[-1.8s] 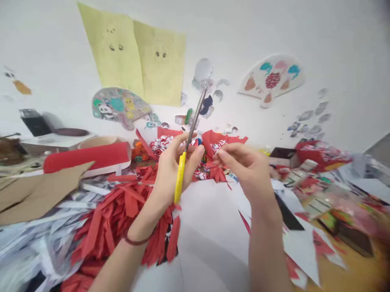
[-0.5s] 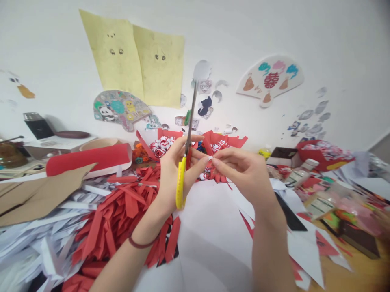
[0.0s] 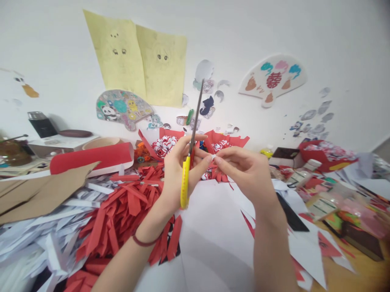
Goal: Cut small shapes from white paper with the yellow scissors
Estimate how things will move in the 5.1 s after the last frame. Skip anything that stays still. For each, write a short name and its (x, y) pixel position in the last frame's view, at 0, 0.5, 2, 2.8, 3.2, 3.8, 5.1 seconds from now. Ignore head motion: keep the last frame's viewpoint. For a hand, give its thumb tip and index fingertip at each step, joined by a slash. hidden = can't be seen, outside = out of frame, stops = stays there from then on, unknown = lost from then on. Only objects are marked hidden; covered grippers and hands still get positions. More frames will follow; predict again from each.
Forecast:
yellow-handled scissors: (191, 146) hidden (213, 161) (214, 161) (216, 161) (216, 161) (191, 145)
small red and white paper piece: (213, 157) (226, 151) (239, 150) (242, 149) (243, 149) (242, 150) (217, 153)
right hand: (216, 160)/(216, 160) (230, 154)/(229, 154) (244, 150)/(244, 145) (245, 149)/(246, 146) (245, 148)/(246, 145) (242, 145)/(243, 141) (224, 157)/(220, 156)

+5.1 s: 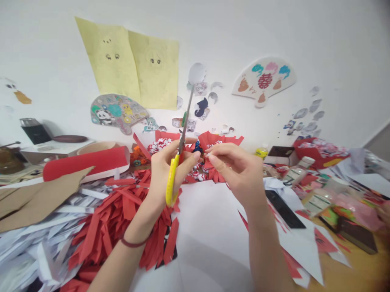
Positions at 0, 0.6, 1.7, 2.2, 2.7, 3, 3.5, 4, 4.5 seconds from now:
yellow-handled scissors: (181, 147) (182, 151) (186, 149) (187, 147) (183, 147) (184, 148) (190, 148) (192, 150) (192, 151)
small red and white paper piece: (206, 153) (202, 163) (203, 163) (208, 156) (205, 155) (206, 155) (208, 157) (209, 158) (211, 156)
left hand: (202, 154)/(196, 142) (206, 165)/(198, 144) (205, 165)/(200, 144) (211, 166)/(201, 142) (208, 162)/(197, 143) (210, 161)/(198, 143) (210, 164)/(200, 145) (210, 164)/(201, 147) (211, 164)/(204, 148)
right hand: (213, 157)/(209, 156) (208, 164)/(205, 169) (208, 166)/(205, 166) (213, 158)/(212, 158) (211, 157)/(209, 159) (211, 157)/(210, 159) (211, 160)/(210, 159) (212, 160)/(212, 161) (217, 158)/(215, 159)

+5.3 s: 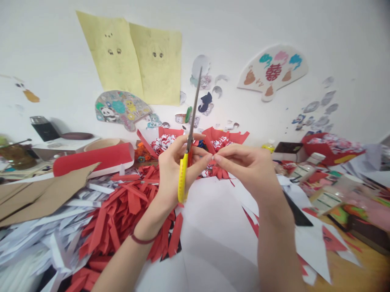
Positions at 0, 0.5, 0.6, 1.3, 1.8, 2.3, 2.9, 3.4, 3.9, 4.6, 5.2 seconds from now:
yellow-handled scissors: (190, 142) (191, 142) (191, 141) (190, 141) (191, 141) (204, 150) (210, 159) stops
small red and white paper piece: (213, 157) (213, 157) (213, 157) (213, 159) (213, 159) (235, 142) (241, 150) (239, 152) (239, 152) (237, 152) (236, 154)
left hand: (213, 156)/(204, 139) (217, 159)/(204, 138) (216, 158)/(204, 138) (216, 159)/(205, 139) (217, 158)/(204, 138) (216, 167)/(205, 136) (224, 166)/(212, 153) (222, 167)/(215, 152) (220, 167)/(214, 153) (222, 168)/(215, 153) (225, 167)/(217, 153)
right hand: (217, 159)/(216, 160) (217, 158)/(216, 159) (217, 158)/(216, 158) (216, 159)/(215, 159) (216, 160)/(215, 160) (239, 143)/(240, 143) (244, 142)/(244, 139) (241, 144)/(244, 139) stops

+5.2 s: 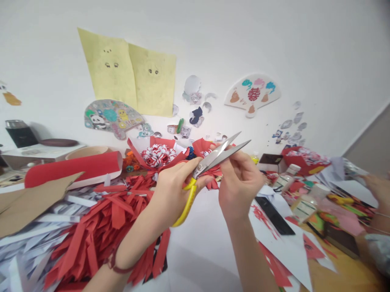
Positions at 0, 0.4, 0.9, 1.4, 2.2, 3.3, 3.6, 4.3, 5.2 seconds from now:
left hand: (210, 177)/(204, 164) (213, 179)/(205, 163) (214, 179)/(206, 166) (213, 178)/(204, 171) (209, 177)/(206, 169) (209, 176)/(204, 176) stops

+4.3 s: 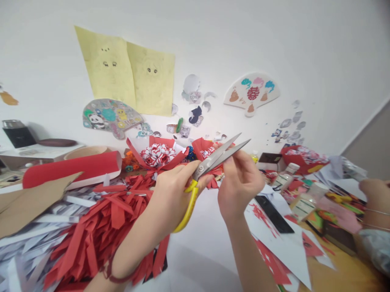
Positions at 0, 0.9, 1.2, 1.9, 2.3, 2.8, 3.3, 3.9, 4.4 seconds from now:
yellow-handled scissors: (200, 170) (200, 170) (200, 170) (202, 171) (204, 172) (172, 157) (177, 156) (178, 156) (183, 158)
small red and white paper piece: (220, 166) (220, 168) (219, 167) (219, 170) (219, 170) (202, 162) (197, 167) (198, 168) (198, 171)
left hand: (211, 176)/(204, 173) (210, 177)/(204, 172) (210, 176)/(203, 175) (211, 178)/(203, 184) (211, 178)/(204, 182) (197, 165)/(191, 151) (200, 171)/(192, 152) (198, 170)/(193, 153) (200, 172)/(195, 155)
right hand: (225, 155)/(227, 151) (225, 155)/(225, 153) (224, 155)/(225, 154) (225, 156)/(227, 155) (225, 157)/(224, 156) (206, 162)/(205, 162) (200, 169)/(199, 172) (203, 169)/(201, 170) (204, 171)/(202, 174)

